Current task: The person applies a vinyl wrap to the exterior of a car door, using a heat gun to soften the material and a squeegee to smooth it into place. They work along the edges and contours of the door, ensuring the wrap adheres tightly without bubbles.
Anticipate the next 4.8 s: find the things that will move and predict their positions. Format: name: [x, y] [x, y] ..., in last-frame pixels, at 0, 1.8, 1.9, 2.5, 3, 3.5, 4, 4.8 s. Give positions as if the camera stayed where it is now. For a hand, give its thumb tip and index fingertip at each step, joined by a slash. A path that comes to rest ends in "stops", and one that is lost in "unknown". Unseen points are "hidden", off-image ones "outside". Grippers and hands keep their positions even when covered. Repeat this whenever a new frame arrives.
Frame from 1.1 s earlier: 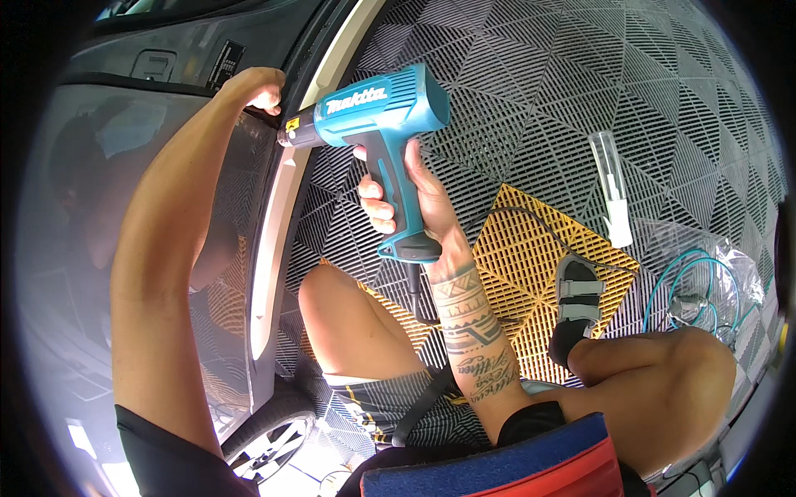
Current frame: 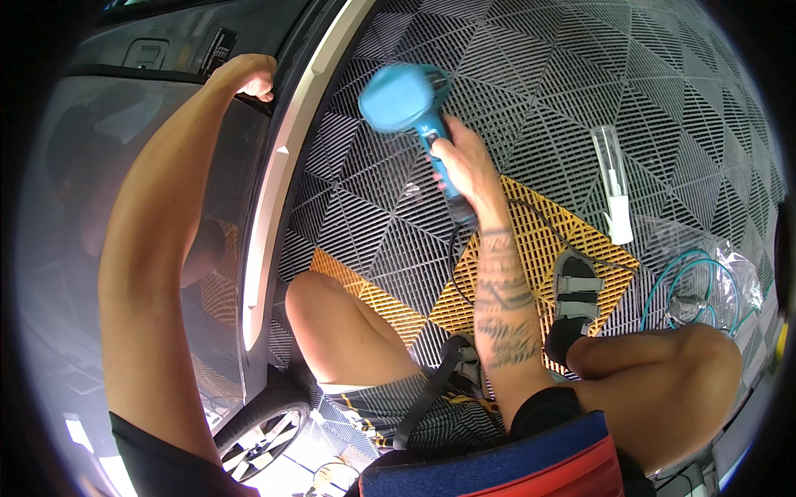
teal Makita heat gun: [408, 109] [486, 130] stops
red squeegee with blue felt edge: [510, 470] [279, 142] [279, 142] [265, 157] [272, 143] [268, 111] [273, 124] [283, 99]
left hand: [268, 102]/[254, 85] [269, 106]/[259, 93] [271, 107]/[259, 92] [268, 106]/[260, 90] [268, 107]/[257, 89] [256, 101]/[252, 93] [267, 108]/[256, 92] [116, 254]/[100, 241]
right hand: [430, 143]/[427, 129] [275, 151]/[282, 147] [276, 146]/[284, 143] [271, 155]/[263, 135] [279, 142]/[274, 122] [274, 109]/[269, 105] [282, 116]/[275, 109] [263, 95]/[261, 89]

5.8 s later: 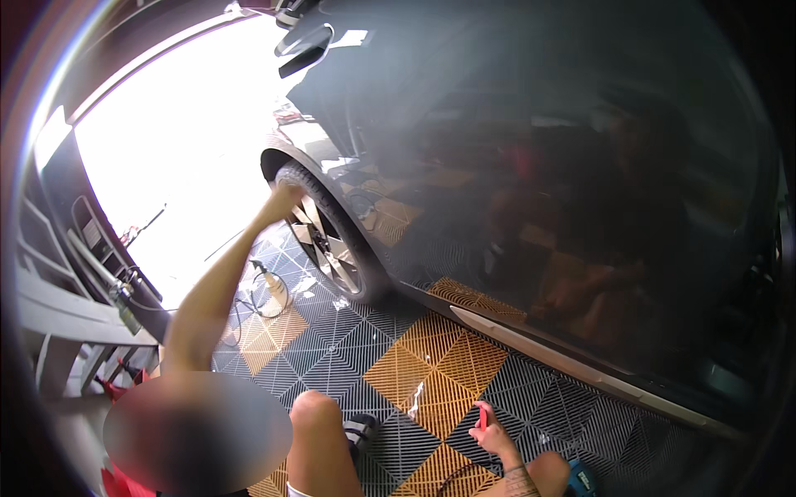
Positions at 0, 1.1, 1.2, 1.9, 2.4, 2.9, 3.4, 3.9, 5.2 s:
teal Makita heat gun: [581, 478] [581, 478] [581, 478] [581, 478] [581, 478] [581, 478] [581, 478] [581, 478] outside
red squeegee with blue felt edge: [483, 419] outside outside outside outside outside outside outside hidden
dark grey rear car door: [560, 162] [483, 136] [485, 136] [443, 111] [374, 120] [275, 204] [296, 180] stops
left hand: [299, 181]/[299, 180] [295, 60]/[302, 60] [296, 60]/[304, 60] [228, 67]/[237, 71] [137, 101]/[149, 99] unknown
right hand: [469, 427]/[472, 405] outside/[391, 488] outside/[386, 494] outside outside unknown

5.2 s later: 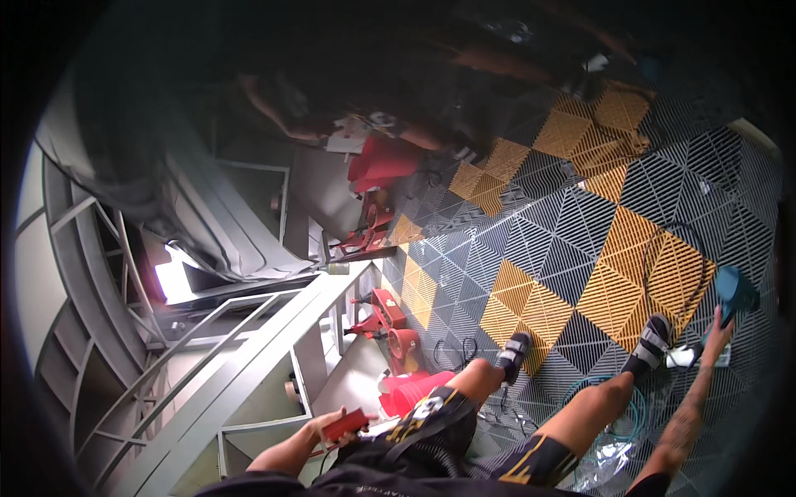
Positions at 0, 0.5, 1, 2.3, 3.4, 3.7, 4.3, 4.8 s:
teal Makita heat gun: [734, 293] outside [238, 454] [195, 437] [409, 422] [436, 414] stops
red squeegee with blue felt edge: [346, 425] [349, 359] [375, 394] [253, 322] [159, 280] [163, 273] [161, 272] [165, 293]
left hand: [345, 406]/[379, 418] [351, 362]/[368, 362] [372, 394]/[386, 392] [253, 333]/[255, 324] [155, 287]/[129, 276] [156, 276]/[136, 266] [150, 282]/[130, 259] [162, 297]/[152, 279]
right hand: [725, 310]/[727, 307] outside outside/[270, 449] [230, 469]/[221, 424] [414, 437]/[419, 403] [440, 434]/[445, 404] stops

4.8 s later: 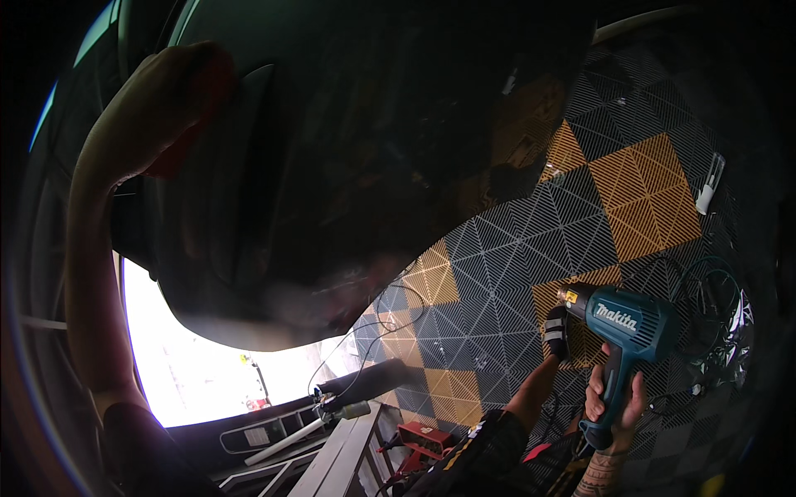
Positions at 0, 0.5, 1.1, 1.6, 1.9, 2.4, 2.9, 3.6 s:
teal Makita heat gun: [621, 326] [626, 326] [593, 56] [406, 93] [438, 49] [482, 24] [481, 28] [374, 117]
red squeegee with blue felt edge: [197, 112] [209, 129] [162, 257] stops
left hand: [207, 87]/[218, 60] [215, 96]/[222, 81] [155, 248]/[157, 209] [149, 250]/[153, 216] [147, 246]/[151, 213] [147, 243]/[151, 216] stops
right hand: [643, 366]/[608, 345] [648, 370]/[612, 346] [700, 214]/[551, 164] [541, 140]/[391, 141] [538, 107]/[391, 121] [587, 68]/[413, 83] [643, 64]/[436, 71] [551, 134]/[368, 179]

